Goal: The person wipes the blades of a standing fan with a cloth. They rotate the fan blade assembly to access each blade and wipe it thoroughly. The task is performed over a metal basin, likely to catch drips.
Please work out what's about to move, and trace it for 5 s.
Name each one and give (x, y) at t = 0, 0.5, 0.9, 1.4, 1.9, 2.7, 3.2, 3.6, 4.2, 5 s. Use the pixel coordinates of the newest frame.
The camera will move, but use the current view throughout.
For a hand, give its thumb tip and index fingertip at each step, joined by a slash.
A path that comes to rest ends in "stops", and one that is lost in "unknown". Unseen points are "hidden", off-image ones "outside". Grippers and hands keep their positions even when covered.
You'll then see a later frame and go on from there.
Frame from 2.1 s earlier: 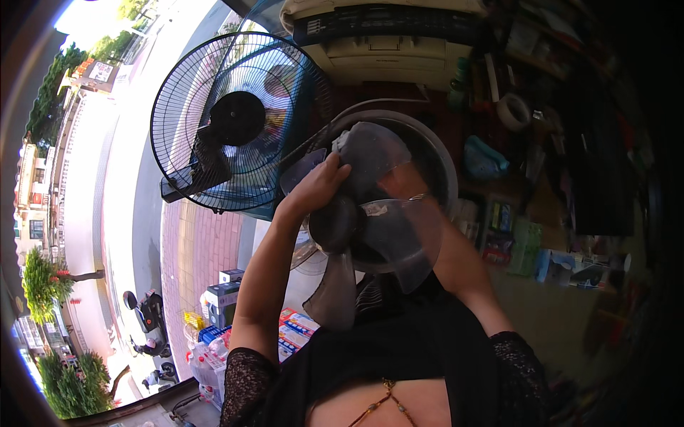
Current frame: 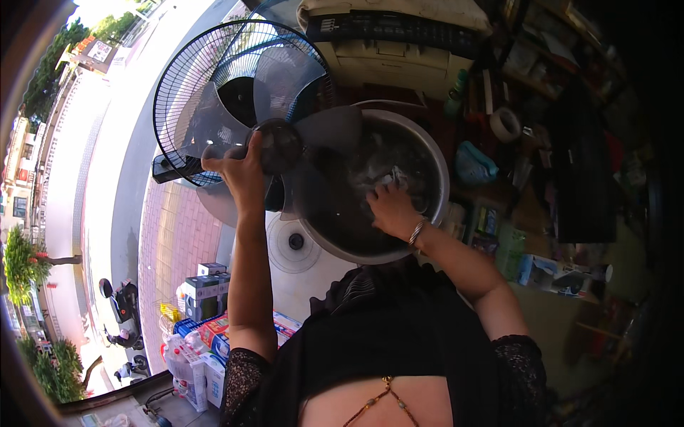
translucent fan blade assembly: (276, 146) (285, 143) (299, 139) (327, 151) (324, 165) (325, 171) (330, 172) (306, 167) (269, 192) (283, 193)
gray wet cloth: (385, 181) (394, 171) (382, 182) (356, 144) (361, 155) (354, 157) (383, 163) (402, 163) (380, 161) (347, 127)
left hand: (259, 134)/(213, 150) (270, 130)/(220, 142) (286, 124)/(238, 135) (309, 141)/(261, 144) (280, 164)/(238, 160) (334, 176)/(306, 126) (340, 180)/(317, 130) (313, 169)/(272, 133) (270, 182)/(215, 162) (284, 186)/(234, 154)
right hand: (377, 216)/(374, 197) (385, 197)/(382, 187) (396, 168)/(393, 168) (359, 149)/(349, 128) (362, 147)/(359, 144) (361, 151)/(360, 152) (394, 151)/(394, 146) (412, 146)/(413, 142) (359, 195)/(353, 189) (342, 138)/(344, 127)

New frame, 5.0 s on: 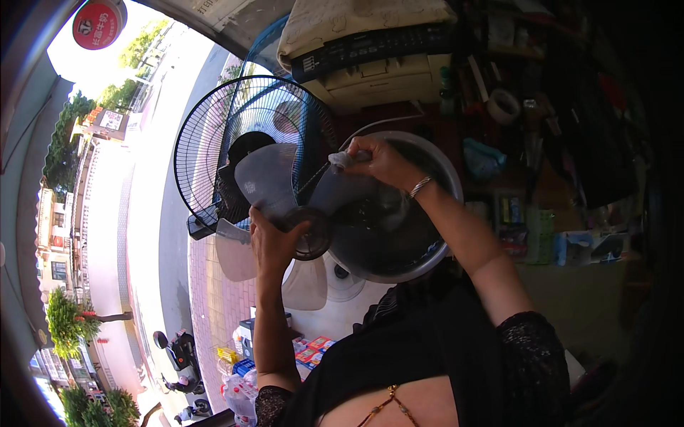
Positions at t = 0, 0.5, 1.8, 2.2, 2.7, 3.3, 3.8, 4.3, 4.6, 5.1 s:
translucent fan blade assembly: (306, 233) (307, 233) (304, 256) (309, 251) (311, 254) (313, 265) (328, 256) (332, 254) (334, 250) (335, 247)
gray wet cloth: (347, 160) (346, 154) (348, 180) (340, 178) (352, 178) (379, 183) (367, 196) (385, 202) (396, 200) (360, 194)
left hand: (305, 226)/(255, 206) (309, 226)/(255, 209) (294, 248)/(255, 238) (307, 240)/(267, 237) (307, 242)/(271, 242) (307, 252)/(278, 254) (322, 242)/(291, 245) (327, 243)/(297, 247) (331, 238)/(295, 241) (333, 236)/(293, 235)
right hand: (345, 171)/(345, 161) (344, 155)/(346, 150) (353, 163)/(345, 165) (335, 178)/(343, 174) (353, 165)/(359, 168) (378, 213)/(363, 194) (353, 208)/(347, 193) (357, 214)/(349, 215) (366, 208)/(358, 207) (357, 194)/(352, 190)

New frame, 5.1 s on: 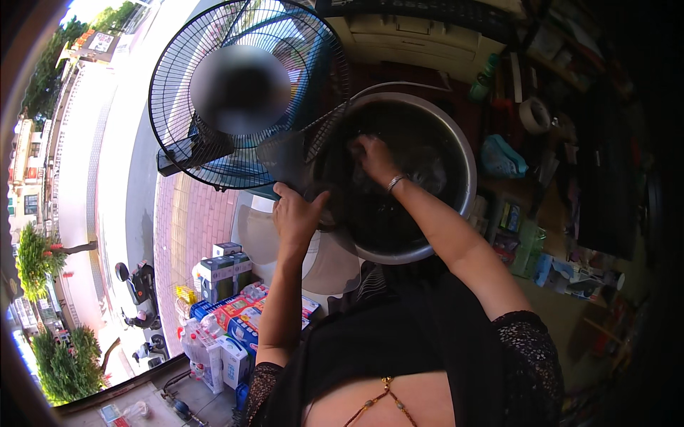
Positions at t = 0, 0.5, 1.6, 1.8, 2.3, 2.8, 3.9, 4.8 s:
translucent fan blade assembly: (323, 207) (325, 203) (330, 199) (330, 200) (330, 197) (331, 199) (331, 199) (302, 204)
gray wet cloth: (360, 153) (352, 139) (377, 158) (380, 163) (362, 180) hidden hidden (390, 144)
left hand: (324, 195)/(278, 185) (330, 192)/(282, 181) (331, 187)/(284, 181) (328, 186)/(283, 181) (327, 183)/(282, 179) (329, 185)/(284, 178) (327, 187)/(284, 180) (297, 192)/(258, 182)
right hand: (357, 151)/(352, 146) (355, 142)/(348, 130) (375, 167)/(374, 165) (377, 169)/(375, 168) (366, 179)/(357, 172) (349, 171)/(344, 170) (374, 158)/(372, 149) (396, 123)/(393, 123)

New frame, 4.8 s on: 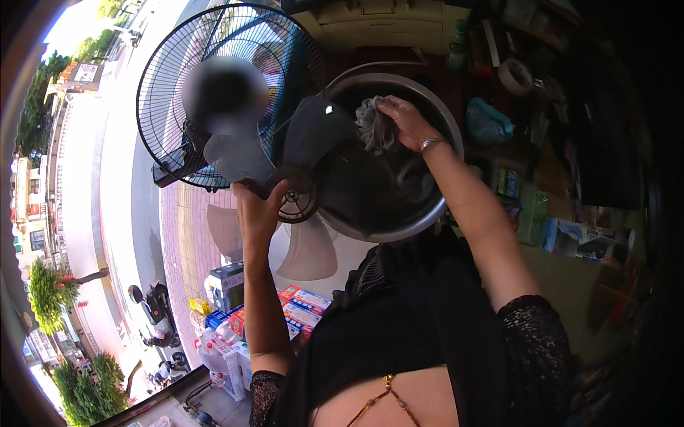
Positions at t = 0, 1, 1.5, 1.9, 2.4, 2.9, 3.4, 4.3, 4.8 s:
translucent fan blade assembly: (293, 194) (301, 195) (300, 192) (297, 187) (277, 192) (283, 181) (299, 177) (297, 187) (286, 187)
gray wet cloth: (373, 125) (354, 131) (356, 126) (368, 132) (368, 120) (338, 145) (332, 138) (379, 110) (367, 132)
left hand: (285, 182)/(248, 179) (293, 181)/(260, 172) (292, 176)/(262, 171) (285, 173)/(254, 170) (262, 181)/(235, 179) (274, 172)/(238, 173) (292, 169)/(248, 169) (294, 177)/(248, 174) (274, 176)/(243, 172)
right hand: (376, 103)/(373, 104) (357, 151)/(342, 127) (352, 144)/(352, 105) (351, 139)/(366, 126) (372, 165)/(356, 148) (343, 152)/(340, 148) (338, 126)/(332, 131) (390, 97)/(382, 95) (374, 149)/(370, 143)

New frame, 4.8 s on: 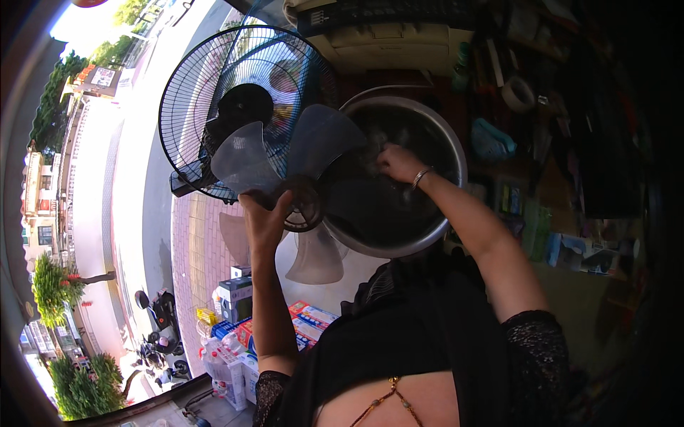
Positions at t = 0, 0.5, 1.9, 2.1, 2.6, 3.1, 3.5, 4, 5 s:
translucent fan blade assembly: (298, 204) (322, 194) (333, 213) (331, 213) (315, 214) (309, 215) (293, 215) (273, 216) (319, 197)
gray wet cloth: (375, 153) (351, 160) (354, 146) (347, 164) (385, 149) (377, 156) (378, 151) (370, 164) (335, 164)
left hand: (287, 193)/(257, 189) (312, 182)/(281, 168) (324, 197)/(298, 180) (325, 199)/(297, 182) (310, 199)/(281, 186) (302, 200)/(273, 190) (280, 205)/(250, 202) (263, 208)/(230, 213) (315, 185)/(276, 183)
right hand: (382, 169)/(378, 164) (360, 158)/(345, 154) (381, 130)/(359, 129) (376, 142)/(355, 143) (408, 125)/(387, 127) (411, 124)/(382, 133) (387, 160)/(373, 136) (376, 167)/(374, 162) (342, 170)/(333, 164)

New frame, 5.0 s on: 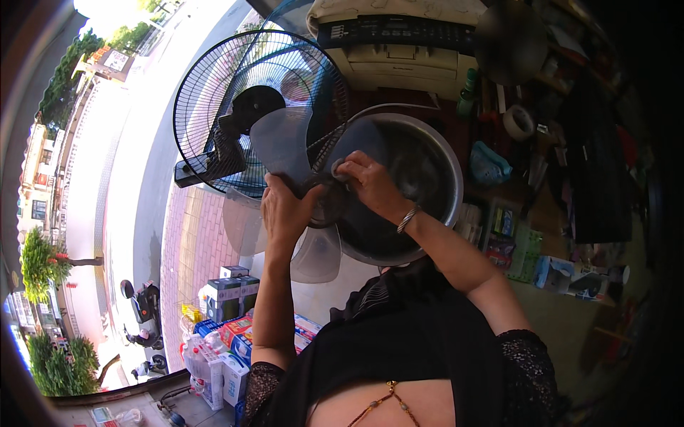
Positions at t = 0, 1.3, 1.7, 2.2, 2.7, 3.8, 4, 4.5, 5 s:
translucent fan blade assembly: (322, 201) (333, 202) (332, 200) (319, 201) (274, 188) (278, 186) (280, 185) (300, 183) (301, 188)
gray wet cloth: (341, 171) (352, 160) (380, 171) (409, 166) (404, 195) (387, 186) (400, 179) (334, 167) (355, 195)
left hand: (319, 188)/(282, 183) (332, 197)/(297, 186) (334, 198)/(298, 184) (316, 193)/(277, 187) (256, 181)/(235, 192) (261, 179)/(240, 192) (266, 176)/(243, 188) (294, 176)/(258, 183) (298, 178)/(260, 181)
right hand: (346, 178)/(338, 171) (350, 170)/(343, 165) (381, 146)/(368, 142) (417, 153)/(412, 145) (417, 209)/(410, 201) (398, 173)/(399, 169) (402, 155)/(401, 157) (338, 170)/(331, 160) (333, 186)/(333, 170)

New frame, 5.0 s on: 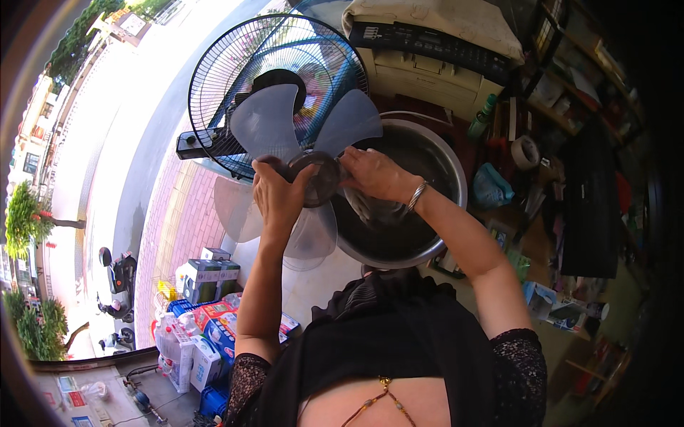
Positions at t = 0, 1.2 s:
translucent fan blade assembly: (313, 178) (297, 163)
gray wet cloth: (363, 194) (387, 187)
left hand: (312, 168)/(272, 164) (262, 169)/(257, 165)
right hand: (343, 182)/(346, 166) (396, 226)/(382, 201)

